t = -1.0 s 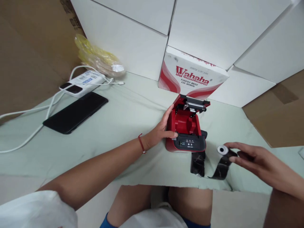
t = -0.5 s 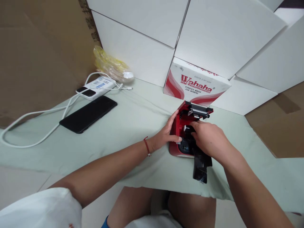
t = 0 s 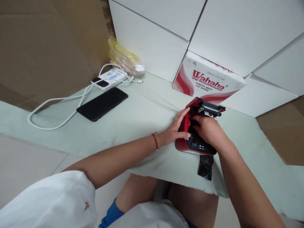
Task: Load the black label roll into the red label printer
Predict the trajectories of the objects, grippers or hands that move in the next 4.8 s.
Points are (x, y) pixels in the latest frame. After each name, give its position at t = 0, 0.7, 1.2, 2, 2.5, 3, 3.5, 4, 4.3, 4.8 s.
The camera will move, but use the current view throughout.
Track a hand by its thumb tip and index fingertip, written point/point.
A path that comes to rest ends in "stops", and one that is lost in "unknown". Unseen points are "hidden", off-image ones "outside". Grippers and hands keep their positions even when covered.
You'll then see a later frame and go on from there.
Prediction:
red and black label printer: (192, 134) (192, 134) (200, 132) (198, 131) (196, 132) stops
black label roll: (195, 124) (196, 128) (196, 128) hidden hidden hidden (195, 127) (205, 126) (234, 156) (226, 155)
left hand: (191, 137)/(190, 109) (193, 155)/(204, 147) (193, 154)/(198, 153) (192, 152)/(196, 149) (190, 138)/(188, 108) (186, 137)/(187, 107) (187, 137)/(188, 110) (187, 136)/(189, 111) (186, 136)/(189, 110) (184, 135)/(189, 110)
right hand: (196, 127)/(190, 120) (207, 161)/(200, 147) (215, 116)/(216, 100) (217, 144)/(199, 134) (207, 162)/(192, 148) (205, 158)/(190, 148) (203, 125)/(197, 122) (207, 132)/(206, 125) (237, 159)/(234, 154) (213, 146)/(207, 142)

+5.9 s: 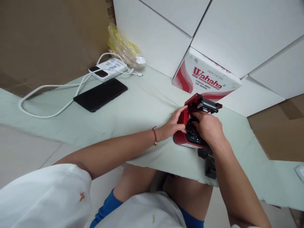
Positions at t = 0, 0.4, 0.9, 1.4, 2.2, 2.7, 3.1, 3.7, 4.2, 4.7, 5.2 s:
red and black label printer: (190, 128) (190, 128) (190, 128) (194, 128) (196, 127) (193, 125) (193, 128) stops
black label roll: (210, 157) (210, 157) (210, 157) (210, 157) (210, 157) (210, 157) (210, 157) (210, 157) (210, 157) (219, 146) hidden
black label roll: (193, 120) (193, 122) (193, 122) (193, 122) (193, 122) (193, 122) (193, 122) (196, 122) (203, 152) (203, 155) (203, 155)
left hand: (183, 129)/(187, 106) (185, 130)/(188, 106) (183, 129)/(187, 106) (200, 103)/(202, 92) (186, 130)/(191, 130) (187, 130)/(184, 103) (185, 130)/(186, 104) stops
right hand: (195, 122)/(191, 115) (195, 133)/(188, 127) (200, 154)/(194, 145) (201, 153)/(195, 145) (201, 153)/(195, 145) (201, 159)/(194, 149) (206, 151)/(201, 140) (199, 127)/(197, 121) (216, 144)/(212, 142) (215, 147)/(214, 140) unknown

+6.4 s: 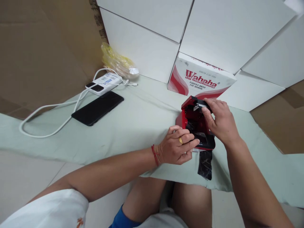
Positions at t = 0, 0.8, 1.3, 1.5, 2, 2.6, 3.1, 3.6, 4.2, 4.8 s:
black label roll: (192, 125) hidden hidden hidden hidden (192, 125) (199, 126) (227, 151) (226, 163) (226, 163)
black label roll: (206, 156) (206, 156) (206, 156) (206, 156) (206, 156) (206, 156) (206, 156) (206, 156) (214, 153) (195, 123)
left hand: (190, 148)/(200, 143) (187, 148)/(196, 145) (184, 130)/(182, 110) (186, 134)/(184, 106) (184, 135)/(181, 103) (184, 134)/(184, 107) stops
right hand: (204, 108)/(201, 99) (211, 136)/(194, 127) (208, 155)/(191, 140) (207, 154)/(191, 139) (205, 153)/(192, 140) (197, 126)/(192, 120) (202, 127)/(200, 122) (226, 148)/(226, 145) (215, 152)/(210, 146) (200, 124)/(194, 119)

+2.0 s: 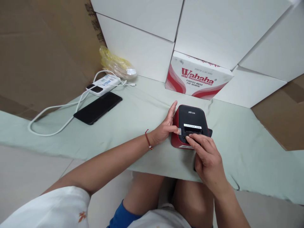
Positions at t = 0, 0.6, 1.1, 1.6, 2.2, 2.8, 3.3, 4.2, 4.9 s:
black label roll: hidden (185, 121) (190, 121) (219, 146) (215, 157) stops
black label roll: (195, 163) (195, 163) (195, 163) (195, 163) (208, 151) (188, 120) stops
left hand: (179, 132)/(177, 101) (179, 131)/(179, 105) (178, 131)/(181, 107) (178, 131)/(181, 107) (178, 131)/(181, 107) (178, 131)/(181, 106) (178, 131)/(181, 107) (187, 104)/(189, 91) (183, 132)/(189, 129)
right hand: (198, 149)/(184, 136) (193, 123)/(188, 118) (197, 124)/(196, 119) (223, 145)/(224, 142) (212, 149)/(207, 143) (195, 122)/(191, 117) (190, 123)/(185, 119) (191, 150)/(189, 136) (195, 153)/(190, 138)

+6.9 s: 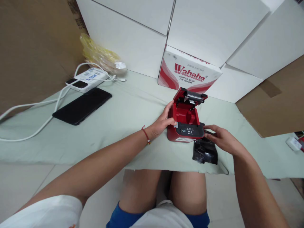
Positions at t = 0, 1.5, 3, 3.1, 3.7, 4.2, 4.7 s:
black label roll: (209, 149) (183, 115) (187, 117) stops
left hand: (175, 123)/(175, 101) (176, 123)/(175, 101) (187, 97)/(187, 86) (185, 97)/(185, 85) (177, 122)/(181, 122) (176, 122)/(175, 96) (178, 124)/(172, 97)
right hand: (207, 133)/(203, 129) (185, 116)/(179, 111) (186, 146)/(183, 131) (186, 145)/(183, 132) (190, 146)/(183, 134) (189, 150)/(184, 135) (189, 149)/(184, 134)

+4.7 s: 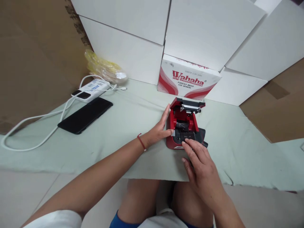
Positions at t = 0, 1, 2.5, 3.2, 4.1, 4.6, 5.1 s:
black label roll: (182, 125) (222, 144) hidden (216, 150) stops
black label roll: (205, 144) (205, 144) (183, 120) (182, 123) (182, 123) hidden hidden
left hand: (176, 131)/(170, 104) (174, 130)/(172, 105) (174, 130)/(173, 105) (174, 130)/(173, 105) (179, 119)/(185, 106) (174, 134)/(180, 130) (176, 131)/(171, 104)
right hand: (187, 158)/(181, 142) (223, 147)/(219, 142) (185, 120)/(181, 119) (186, 151)/(182, 135) (189, 155)/(186, 137) (188, 155)/(187, 137) (190, 157)/(186, 139)

